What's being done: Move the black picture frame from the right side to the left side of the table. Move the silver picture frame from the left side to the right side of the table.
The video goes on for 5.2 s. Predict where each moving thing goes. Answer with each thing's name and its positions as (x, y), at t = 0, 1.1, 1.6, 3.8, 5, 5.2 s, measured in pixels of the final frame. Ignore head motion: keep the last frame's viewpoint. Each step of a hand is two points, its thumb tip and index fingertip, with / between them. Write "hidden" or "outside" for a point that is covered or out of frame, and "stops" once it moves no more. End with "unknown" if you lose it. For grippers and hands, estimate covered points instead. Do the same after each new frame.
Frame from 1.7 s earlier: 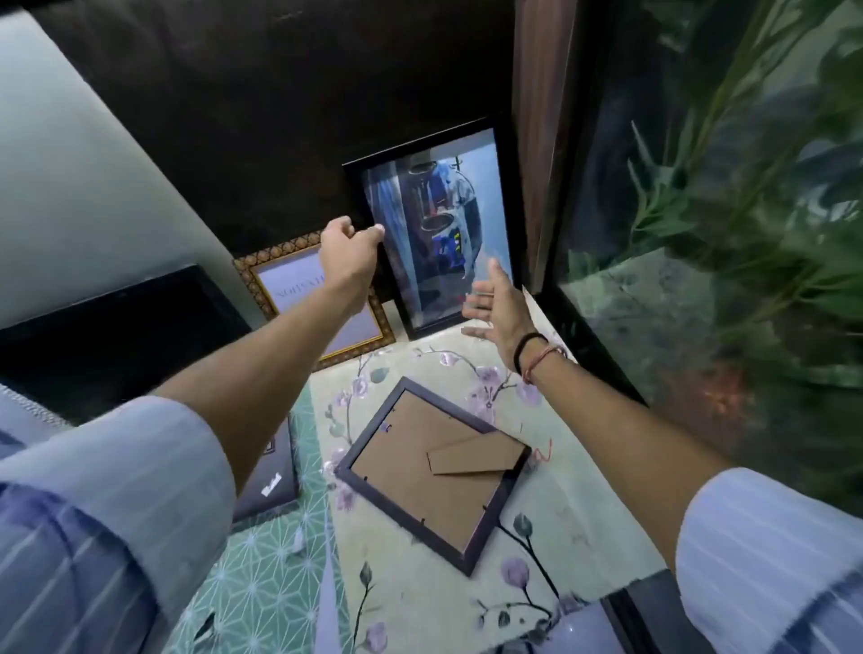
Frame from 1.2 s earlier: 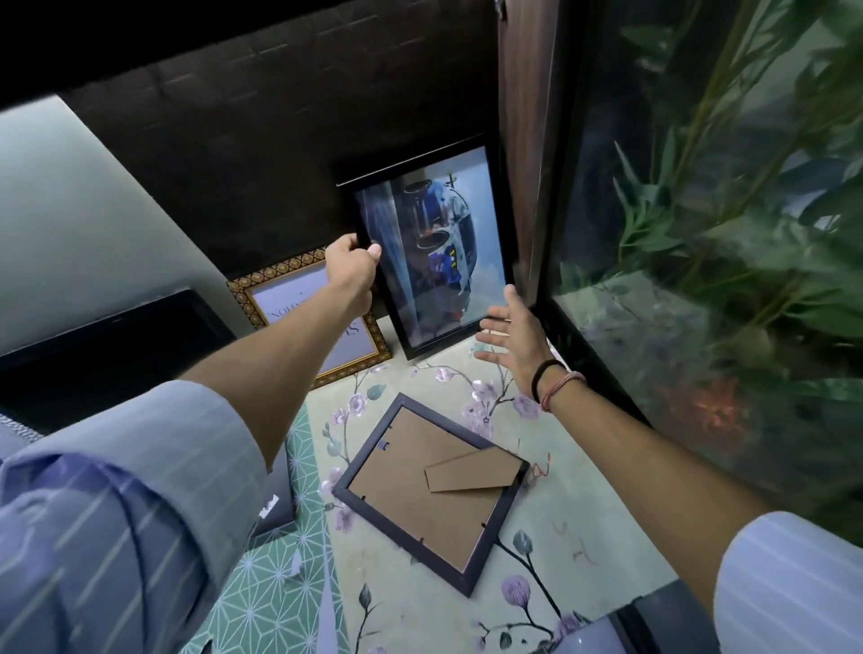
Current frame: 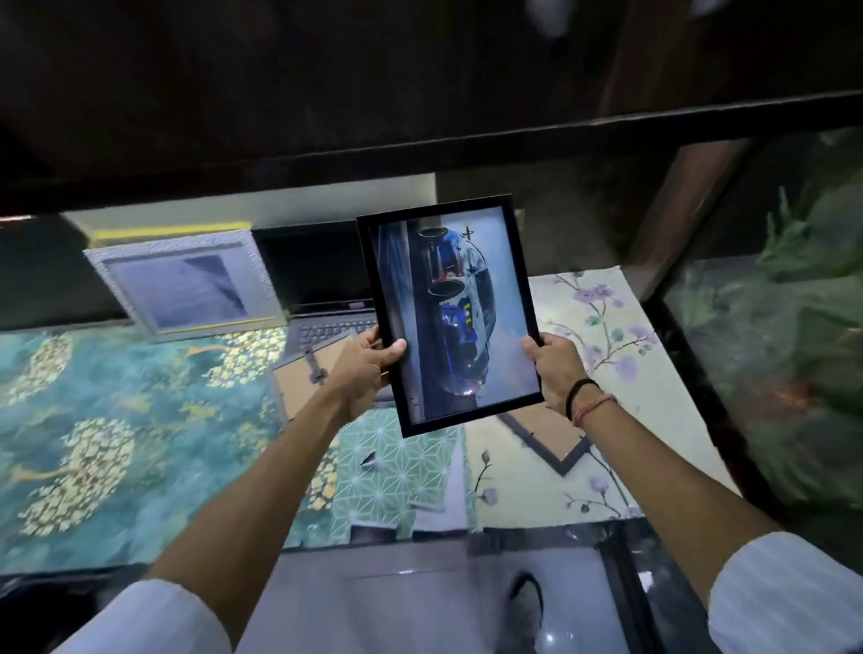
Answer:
black frame with car picture: (453, 314) (265, 428) (217, 447) stops
silver textured picture frame: (189, 286) (189, 286) (189, 286) (190, 292) (238, 365) (310, 383)
left hand: (404, 350)/(410, 338) (161, 470)/(172, 449) (125, 470)/(131, 459) (116, 317)/(126, 305) (125, 317)/(132, 315) (220, 311)/(221, 326)
right hand: (519, 342)/(512, 347) (287, 406)/(291, 419) (235, 427)/(237, 424) (232, 285)/(246, 275) (342, 414)/(331, 409) (400, 457)/(394, 452)

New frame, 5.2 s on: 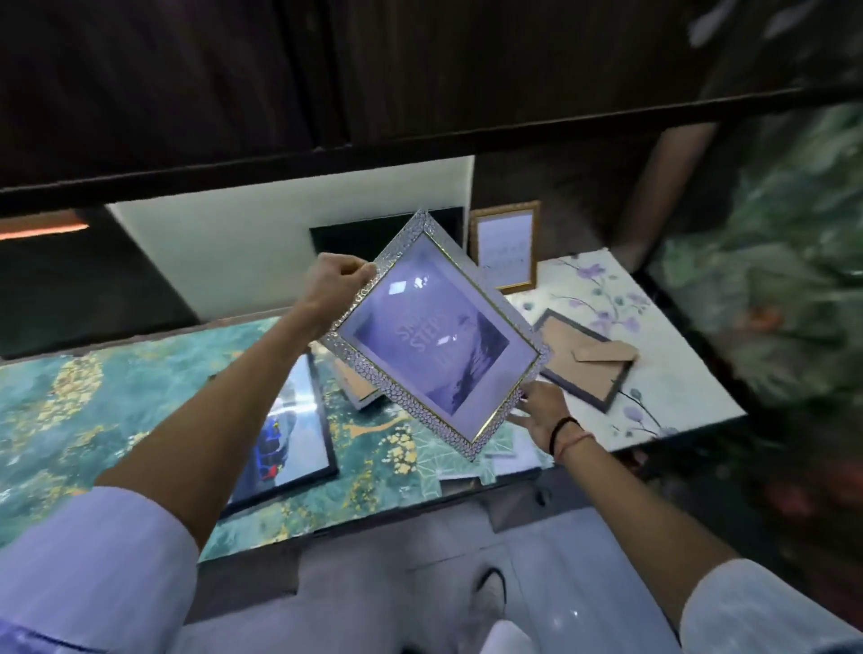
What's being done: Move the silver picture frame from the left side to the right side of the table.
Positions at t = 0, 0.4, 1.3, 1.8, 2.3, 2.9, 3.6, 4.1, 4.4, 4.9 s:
silver textured picture frame: (434, 334) (577, 326) (630, 233) (622, 219) (603, 212) stops
left hand: (376, 270)/(376, 283) (530, 264)/(537, 250) (572, 240)/(572, 238) (568, 221)/(572, 217) (561, 219)/(552, 219) (543, 221)/(543, 222) (544, 224)/(548, 226) (526, 281)/(521, 279) (516, 297)/(518, 292) (422, 334)/(414, 330)
right hand: (512, 390)/(502, 389) (638, 353)/(670, 346) (665, 230)/(657, 234) (655, 223)/(651, 216) (639, 228)/(635, 218) (633, 227)/(640, 208) (623, 228)/(630, 208) (579, 279)/(574, 280) (551, 293)/(548, 286) (458, 326)/(463, 330)

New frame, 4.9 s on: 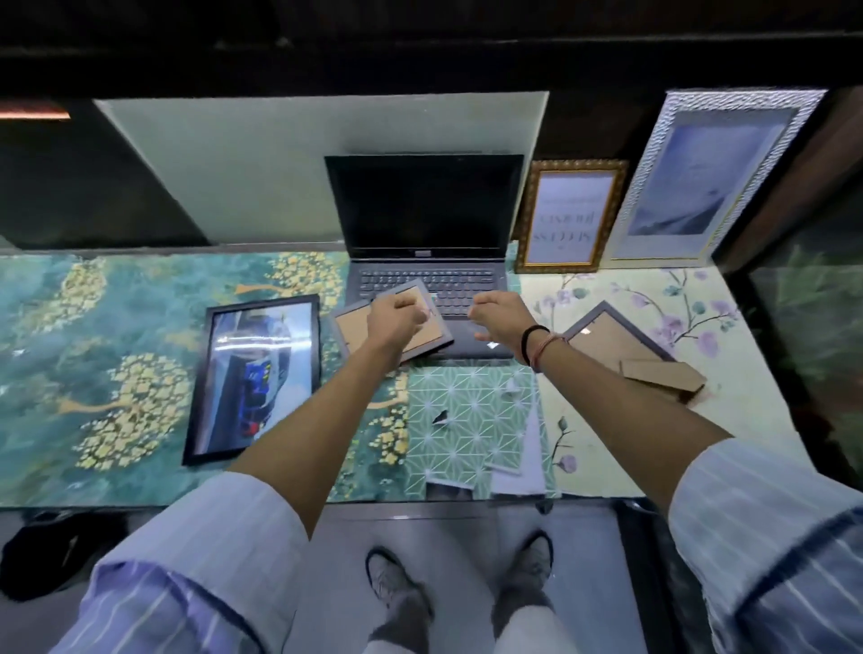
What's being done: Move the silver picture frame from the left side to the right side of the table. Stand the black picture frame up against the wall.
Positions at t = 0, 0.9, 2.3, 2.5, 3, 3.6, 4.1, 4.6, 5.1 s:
black frame with car picture: (258, 378) (257, 375) (243, 228) (251, 224) stops
left hand: (428, 317)/(421, 308) (208, 382)/(200, 390) (251, 295)/(260, 295) (270, 290)/(272, 287) (277, 287)/(267, 280) (282, 285)/(279, 277) (285, 285)/(288, 278) (251, 243)/(259, 241) (347, 233)/(355, 235)
right hand: (474, 315)/(480, 318) (304, 379)/(302, 371) (238, 173)/(231, 170) (248, 171)/(243, 168) (261, 171)/(256, 172) (266, 172)/(249, 167) (272, 189)/(255, 168) (242, 196)/(261, 196) (392, 219)/(398, 251)

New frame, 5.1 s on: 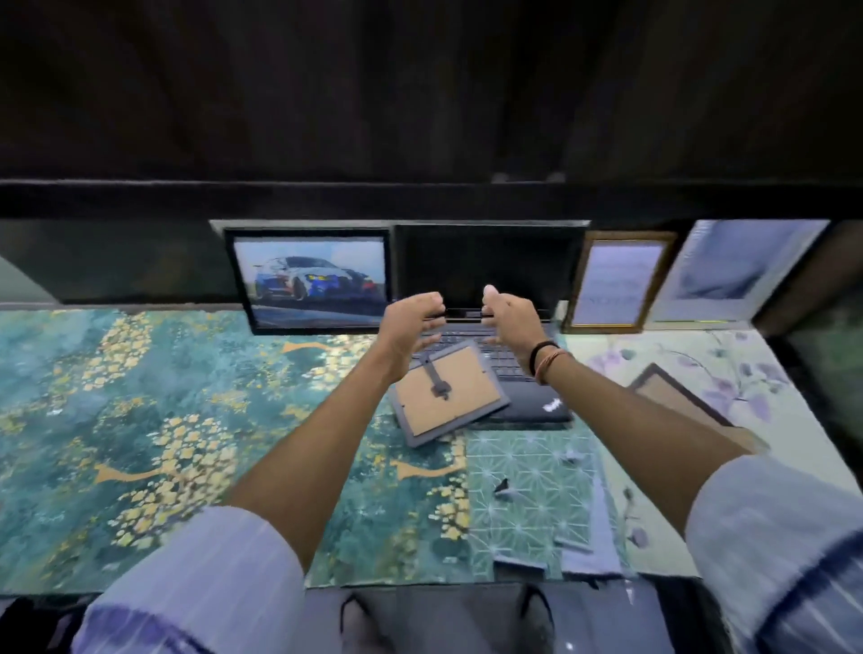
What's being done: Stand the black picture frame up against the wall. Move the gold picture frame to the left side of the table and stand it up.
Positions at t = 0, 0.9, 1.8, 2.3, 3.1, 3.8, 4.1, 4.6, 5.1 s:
gold frame with 'Success' quote: (618, 282) (640, 283) (619, 315) (461, 327) (202, 282) (199, 278) (210, 278) (219, 278) (219, 280)
left hand: (442, 301)/(446, 302) (636, 273)/(635, 242) (598, 296)/(596, 303) (411, 359)/(422, 353) (205, 355)/(195, 351) (199, 336)/(198, 333) (179, 345)/(179, 346) (183, 325)/(180, 321) (180, 328)/(174, 325)
right hand: (488, 288)/(485, 317) (691, 296)/(667, 306) (666, 352)/(653, 351) (527, 307)/(521, 321) (159, 239)/(168, 243) (151, 236)/(159, 242) (165, 238)/(170, 241) (192, 240)/(180, 236) (181, 245)/(165, 232)

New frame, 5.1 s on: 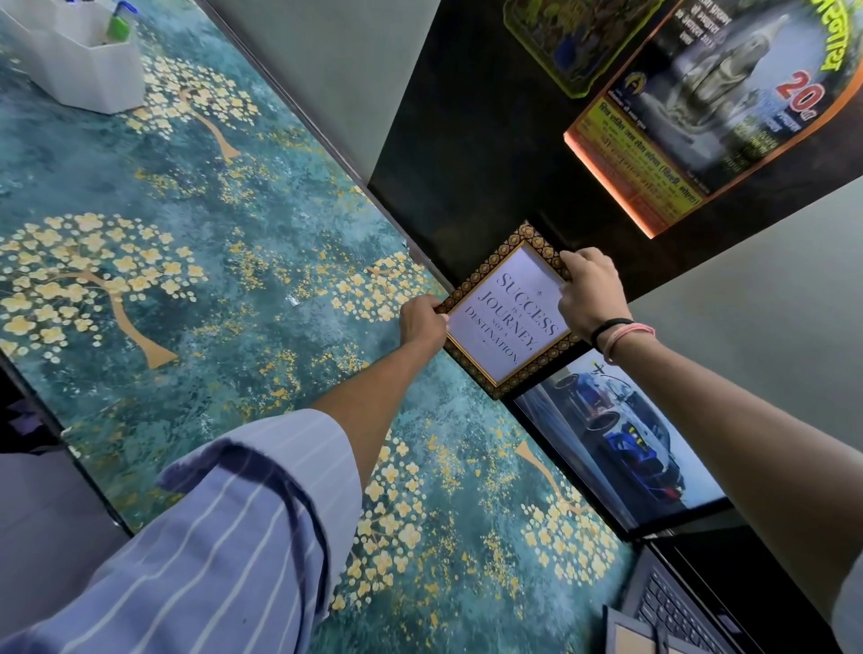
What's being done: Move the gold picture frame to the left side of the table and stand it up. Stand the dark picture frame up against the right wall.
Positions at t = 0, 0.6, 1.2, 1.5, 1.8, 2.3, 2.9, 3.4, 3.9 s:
gold frame with 'Success' quote: (512, 312) (506, 299) (509, 297) (489, 310) stops
left hand: (442, 320)/(434, 306) (436, 310)/(435, 302) (452, 332)/(438, 308) (499, 362)/(481, 342) (628, 491)/(601, 471) outside outside outside outside
right hand: (574, 290)/(566, 258) (567, 295)/(560, 247) (558, 325)/(567, 288) (562, 370)/(563, 363) (715, 540)/(669, 545) outside outside outside outside

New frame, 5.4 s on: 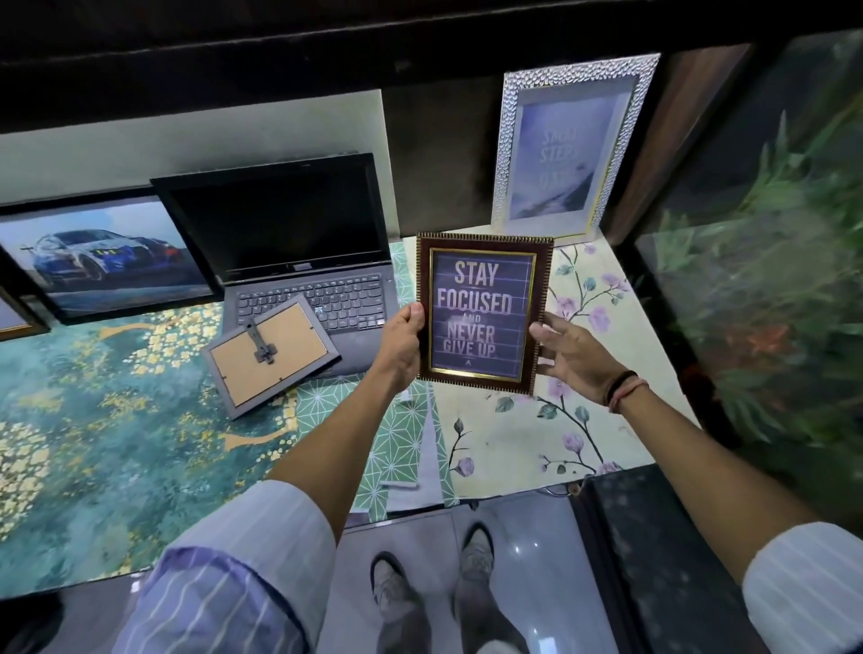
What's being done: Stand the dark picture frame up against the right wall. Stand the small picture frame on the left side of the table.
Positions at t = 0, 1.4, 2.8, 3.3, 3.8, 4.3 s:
dark frame with 'Stay Focused' quote: (480, 313) (493, 322) (514, 320) stops
small frame with 'Great Things' quote: (270, 355) (270, 355) (274, 353) (169, 384) (106, 435) (117, 427)
left hand: (420, 309)/(435, 313) (438, 322)/(452, 326) (234, 403)/(229, 388) (91, 431)/(110, 421) (46, 476)/(68, 451) (51, 445)/(64, 425)
right hand: (535, 323)/(518, 318) (522, 351)/(523, 338) (309, 371)/(316, 361) (201, 368)/(189, 367) (80, 378)/(81, 385) (100, 374)/(95, 378)

